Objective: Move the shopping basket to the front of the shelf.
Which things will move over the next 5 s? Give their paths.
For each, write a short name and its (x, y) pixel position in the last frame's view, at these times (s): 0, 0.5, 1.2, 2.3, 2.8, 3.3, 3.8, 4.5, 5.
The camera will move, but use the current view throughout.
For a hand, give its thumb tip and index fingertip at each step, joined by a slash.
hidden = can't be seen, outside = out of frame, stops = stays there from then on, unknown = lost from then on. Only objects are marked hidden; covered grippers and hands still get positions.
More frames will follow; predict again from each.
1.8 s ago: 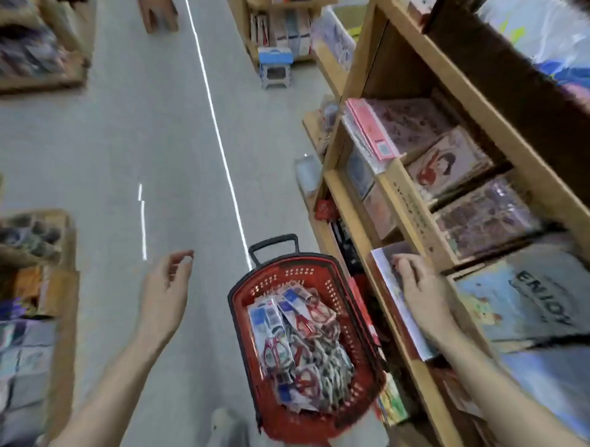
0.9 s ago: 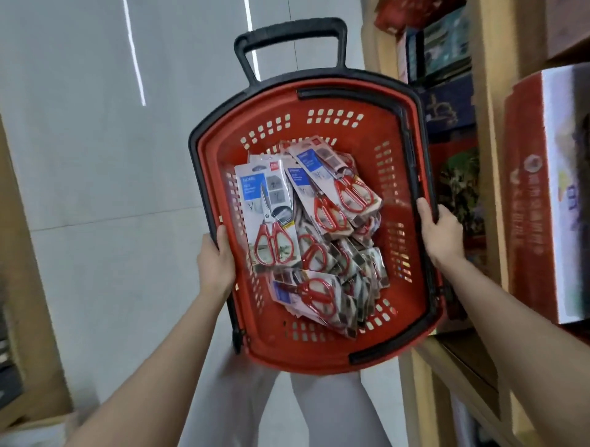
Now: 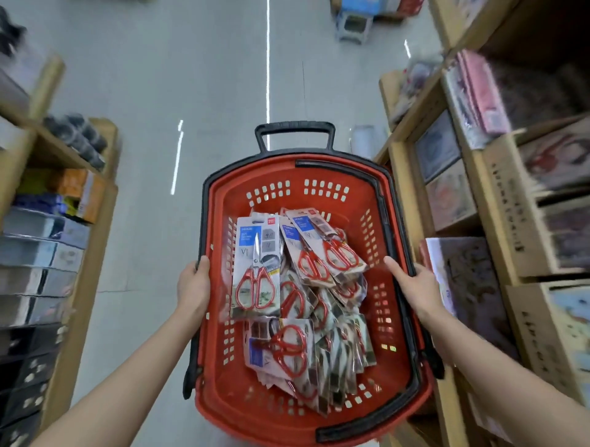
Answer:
red shopping basket: (309, 300) (300, 178) (277, 29) outside outside outside outside outside outside
left hand: (203, 252)/(216, 265) (169, 101)/(191, 126) outside outside outside outside outside outside outside
right hand: (383, 259)/(390, 271) (407, 109)/(415, 150) outside outside outside outside outside outside outside

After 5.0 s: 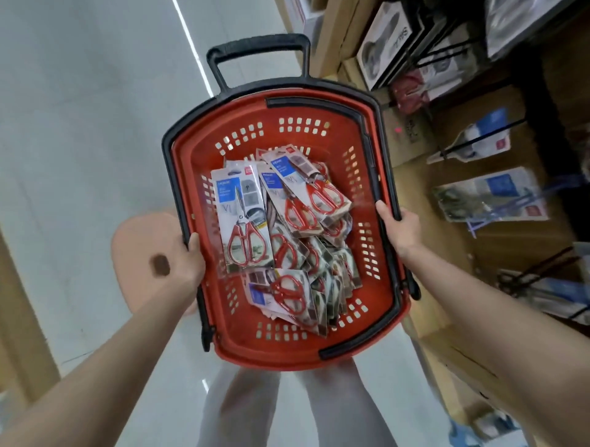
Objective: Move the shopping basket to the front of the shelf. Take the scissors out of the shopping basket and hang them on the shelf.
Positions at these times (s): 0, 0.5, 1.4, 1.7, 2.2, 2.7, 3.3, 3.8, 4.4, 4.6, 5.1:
red shopping basket: (290, 226) (290, 202) stops
packaged red-handled scissors: (277, 291) (277, 291) (277, 291) (277, 291) (316, 256) (335, 247) (331, 177) (332, 187) (330, 219) (328, 237) (327, 247)
packaged red-handled scissors: (289, 201) (289, 201) (289, 201) (289, 201) (288, 185) (273, 157) (311, 142) (324, 149) (322, 181) (320, 187) (321, 203)
left hand: (190, 232)/(190, 238) (202, 221)/(204, 225) (273, 195)/(287, 176) (299, 208)/(308, 193) (287, 189)/(280, 191) (252, 162)/(262, 155) (308, 147)/(314, 153) (328, 161)/(334, 160) (323, 198)/(335, 187) (328, 178)/(336, 180) (332, 200)/(336, 206)
right hand: (377, 200)/(379, 214) (368, 171)/(372, 184) (306, 256)/(322, 249) (315, 261)/(323, 261) (331, 246)/(341, 253) (379, 249)/(386, 254) (331, 209)/(347, 216) (346, 189)/(349, 189) (350, 214)/(364, 210) (363, 233)/(371, 226) (365, 245)/(374, 230)

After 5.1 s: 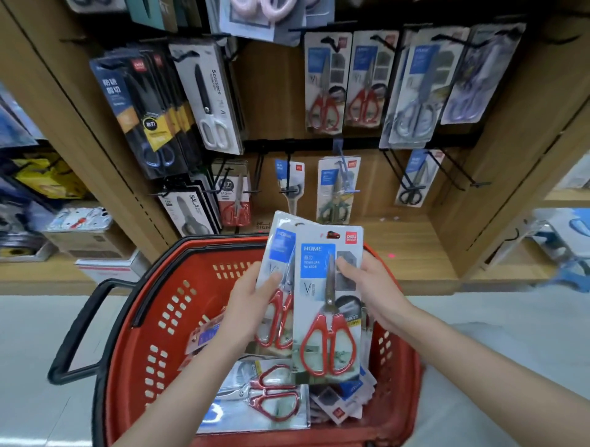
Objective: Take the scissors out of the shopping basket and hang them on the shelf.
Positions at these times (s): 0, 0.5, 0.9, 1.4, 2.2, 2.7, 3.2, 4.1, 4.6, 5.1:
packaged red-handled scissors: (328, 302) (345, 256) (360, 141) (339, 117) (328, 92) (328, 92) (323, 96) (318, 96) (324, 101) (324, 101)
packaged red-handled scissors: (279, 281) (271, 240) (262, 174) (257, 157) (271, 165) (393, 147) (392, 109) (380, 93) (373, 93) (373, 93)
left hand: (280, 268)/(288, 267) (263, 230)/(267, 230) (251, 163)/(254, 163) (245, 145)/(247, 141) (258, 145)/(263, 141) (355, 136)/(357, 129) (319, 95)/(297, 82) (306, 89)/(303, 87) (297, 104)/(299, 95) (265, 274)/(264, 272)
right hand: (335, 257)/(324, 247) (352, 209)/(346, 201) (365, 92)/(363, 95) (345, 66)/(350, 71) (331, 90)/(341, 85) (417, 109)/(408, 104) (406, 61)/(402, 62) (388, 60)/(397, 71) (380, 77)/(403, 70) (320, 230)/(322, 224)

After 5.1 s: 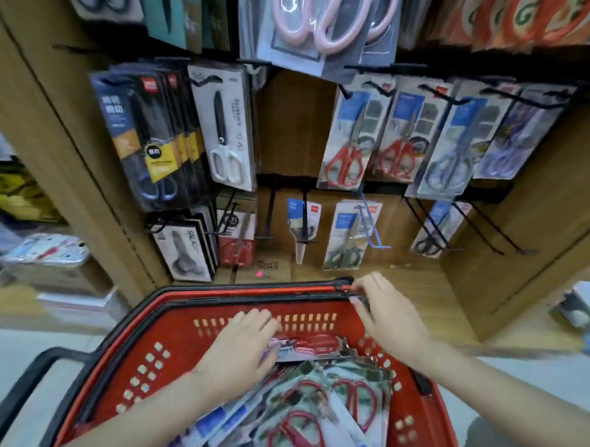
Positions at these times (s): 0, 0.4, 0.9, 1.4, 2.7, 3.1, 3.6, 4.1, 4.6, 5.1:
packaged red-handled scissors: hidden (349, 424) (344, 362) (328, 300) (193, 369) (218, 378) (200, 359) (235, 394) (309, 313) (340, 220)
packaged red-handled scissors: (300, 347) (300, 347) (300, 347) (300, 347) (278, 351) (266, 327) (241, 382) (289, 374) (404, 322) (437, 208)
left hand: (278, 349)/(276, 344) (281, 398)/(284, 385) (286, 389)/(288, 395) (289, 358)/(286, 345) (181, 357)/(183, 340) (209, 363)/(212, 344) (231, 374)/(236, 358) (256, 372)/(258, 354) (286, 279)/(303, 274) (328, 187)/(340, 193)
right hand: (349, 295)/(350, 288) (313, 386)/(313, 371) (358, 324)/(366, 332) (377, 301)/(374, 294) (314, 356)/(300, 337) (305, 342)/(295, 337) (250, 442)/(243, 400) (305, 376)/(315, 371) (408, 324)/(404, 298) (457, 178)/(441, 204)

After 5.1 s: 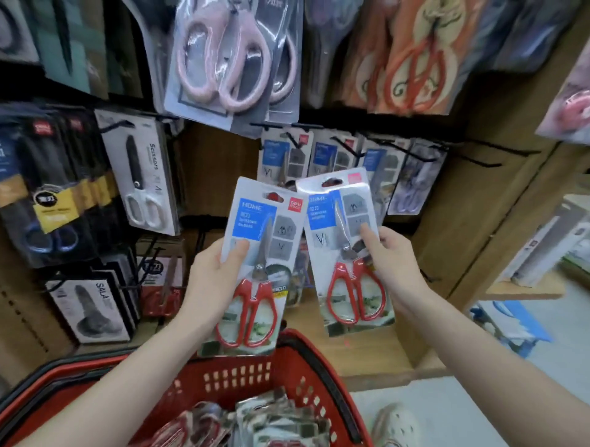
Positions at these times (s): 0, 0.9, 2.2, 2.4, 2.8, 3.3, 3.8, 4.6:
packaged red-handled scissors: (258, 267) (217, 272) (275, 267) (315, 232) (310, 203) (297, 194) (287, 190) (287, 190)
packaged red-handled scissors: (347, 251) (298, 211) (274, 168) (274, 168) (274, 168) (274, 168) hidden hidden
left hand: (243, 235)/(257, 240) (203, 237)/(215, 245) (248, 262)/(245, 257) (256, 228)/(259, 217) (260, 178)/(251, 168) (251, 176)/(250, 171) (240, 196)/(245, 191) outside
right hand: (362, 222)/(352, 246) (320, 188)/(314, 206) (292, 232)/(281, 230) (330, 192)/(319, 191) (321, 164)/(319, 176) (309, 161)/(310, 169) (309, 179)/(320, 173) outside/(228, 446)

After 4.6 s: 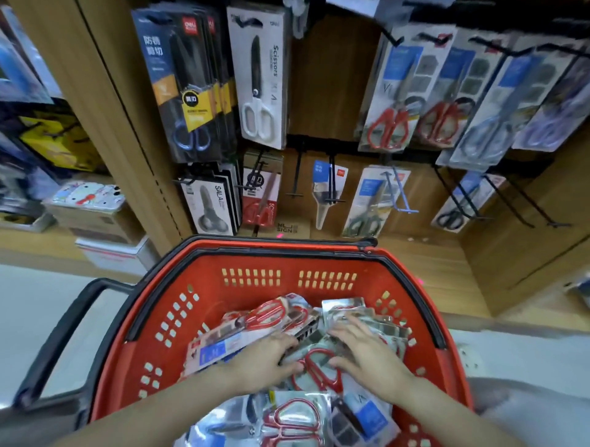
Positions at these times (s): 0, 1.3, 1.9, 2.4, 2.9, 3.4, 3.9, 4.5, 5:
packaged red-handled scissors: hidden (256, 329) (200, 298) (174, 311) (189, 324) (268, 328) (300, 268) (344, 196) (340, 168)
packaged red-handled scissors: hidden hidden (255, 326) (248, 324) (257, 311) (313, 288) (346, 312) (446, 194) (424, 117)
left hand: (306, 363)/(299, 351) (248, 294)/(243, 292) (190, 304)/(196, 289) (158, 310)/(168, 302) (170, 314)/(176, 309) (251, 306)/(257, 297) (321, 281)/(315, 259) (331, 172)/(341, 167) (334, 148)/(343, 143)
right hand: (330, 361)/(321, 324) (275, 336)/(280, 319) (259, 288)/(260, 272) (262, 327)/(287, 298) (294, 304)/(299, 289) (342, 330)/(360, 311) (354, 298)/(374, 268) (470, 139)/(462, 149) (450, 64)/(447, 68)

